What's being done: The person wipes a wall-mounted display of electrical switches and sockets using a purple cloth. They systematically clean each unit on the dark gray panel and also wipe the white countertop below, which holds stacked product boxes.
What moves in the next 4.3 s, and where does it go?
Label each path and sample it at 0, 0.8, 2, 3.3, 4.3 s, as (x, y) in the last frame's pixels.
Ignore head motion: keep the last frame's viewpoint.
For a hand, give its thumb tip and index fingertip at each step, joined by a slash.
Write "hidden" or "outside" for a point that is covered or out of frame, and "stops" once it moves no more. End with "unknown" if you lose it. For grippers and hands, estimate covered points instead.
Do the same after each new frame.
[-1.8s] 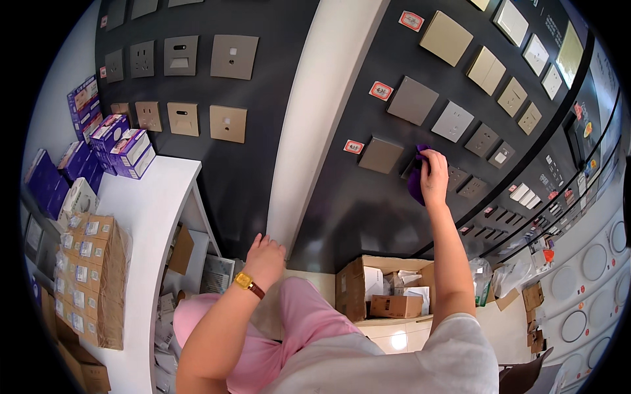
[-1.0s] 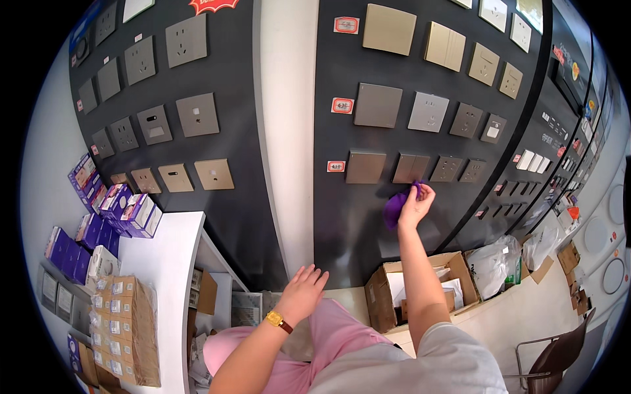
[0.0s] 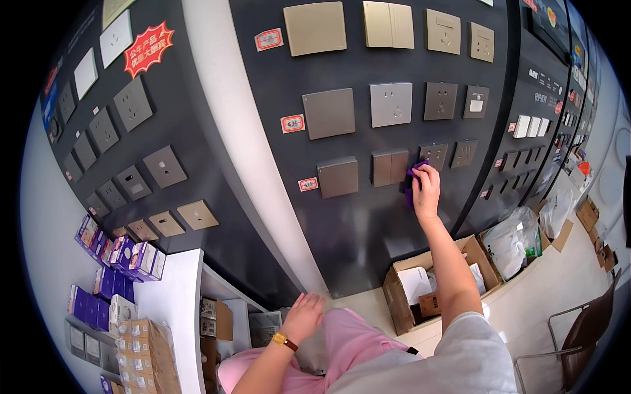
purple cloth: (412, 183) (449, 170) (400, 205) (424, 183) (421, 187)
left hand: (321, 314)/(323, 298) (324, 217)/(327, 186) (307, 204)/(318, 166) (325, 197)/(328, 170) (329, 186)/(332, 170)
right hand: (415, 175)/(416, 169) (452, 152)/(453, 146) (413, 178)/(416, 176) (438, 157)/(441, 156) (438, 160)/(441, 158)

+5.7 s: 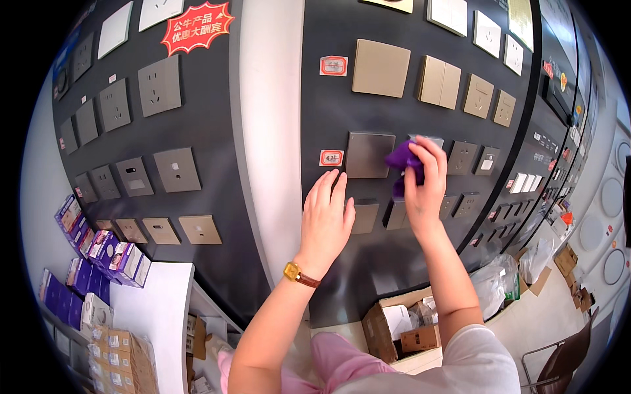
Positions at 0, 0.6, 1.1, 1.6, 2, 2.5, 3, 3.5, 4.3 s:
purple cloth: (404, 164) (359, 141) (351, 136) (398, 141) (396, 167) (347, 149) (344, 176) (393, 182) (406, 152)
left hand: (350, 201)/(343, 176) (343, 205)/(339, 179) (344, 206)/(341, 183) (343, 205)/(339, 178) (340, 207)/(338, 182) (340, 212)/(338, 186) (338, 216)/(339, 194) (338, 220)/(338, 201) (338, 222)/(340, 204)
right hand: (412, 165)/(412, 146) (361, 149)/(363, 127) (361, 143)/(356, 128) (402, 147)/(402, 132) (395, 173)/(400, 159) (354, 160)/(352, 142) (344, 189)/(343, 171) (388, 200)/(384, 178) (407, 166)/(412, 138)

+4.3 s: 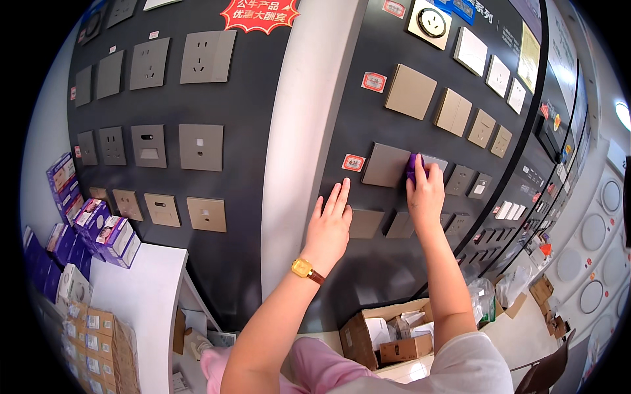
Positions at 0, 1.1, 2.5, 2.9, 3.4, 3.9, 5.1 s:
purple cloth: (412, 168) (440, 169) (399, 202) (424, 179) (427, 183) (429, 183) (421, 167)
right hand: (410, 181)/(419, 156) (445, 170)/(446, 158) (399, 215)/(402, 195) (422, 189)/(427, 170) (424, 196)/(430, 178) (425, 199)/(430, 179) (418, 173)/(423, 153)

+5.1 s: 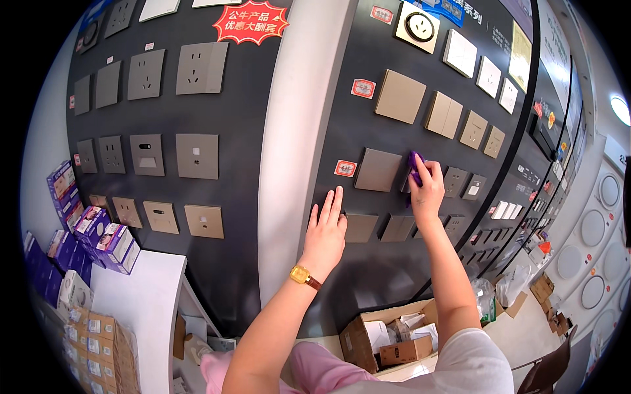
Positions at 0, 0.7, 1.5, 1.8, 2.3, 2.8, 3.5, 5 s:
purple cloth: (414, 170) (428, 209) (453, 196) (450, 181) (453, 206) (428, 217) (453, 189) (454, 188)
right hand: (412, 177)/(416, 156) (427, 217)/(431, 199) (451, 195)/(457, 183) (452, 180)/(456, 166) (457, 200)/(460, 191) (432, 212)/(435, 202) (450, 192)/(457, 178) (451, 185)/(458, 172)

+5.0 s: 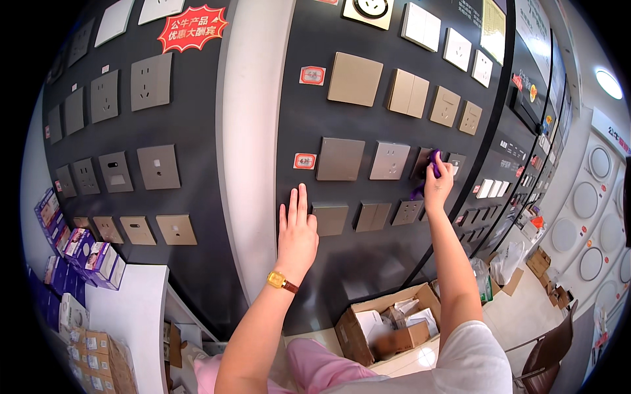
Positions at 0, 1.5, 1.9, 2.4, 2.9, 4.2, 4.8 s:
purple cloth: (432, 169) (454, 163) (462, 165) (452, 199) (446, 167) (426, 217) (423, 229)
right hand: (429, 167)/(435, 153) (453, 166)/(457, 151) (464, 164)/(468, 154) (456, 190)/(458, 185) (442, 174)/(448, 157) (432, 214)/(441, 200) (425, 227)/(430, 213)

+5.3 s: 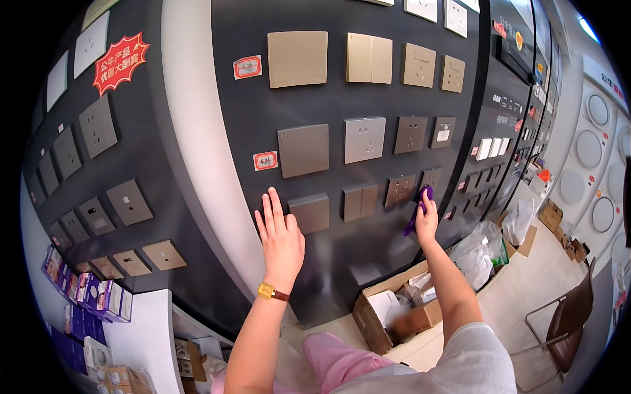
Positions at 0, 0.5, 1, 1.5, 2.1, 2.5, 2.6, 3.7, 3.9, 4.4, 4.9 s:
purple cloth: (419, 208) (410, 199) (385, 206) (385, 227) (348, 264) (366, 212) (376, 163) outside outside outside outside
left hand: (295, 229)/(291, 227) (295, 229)/(292, 225) (294, 230)/(291, 226) (299, 229)/(295, 221) (331, 241)/(322, 234) (364, 249)/(362, 224) (346, 226)/(341, 192) (290, 197)/(276, 164) (290, 199)/(278, 165) (285, 202)/(276, 168) (284, 203)/(275, 168)
right hand: (421, 204)/(426, 190) (414, 188)/(420, 171) (385, 200)/(388, 179) (383, 216)/(381, 200) (360, 259)/(357, 255) (378, 211)/(366, 198) (386, 161)/(384, 144) outside outside outside outside

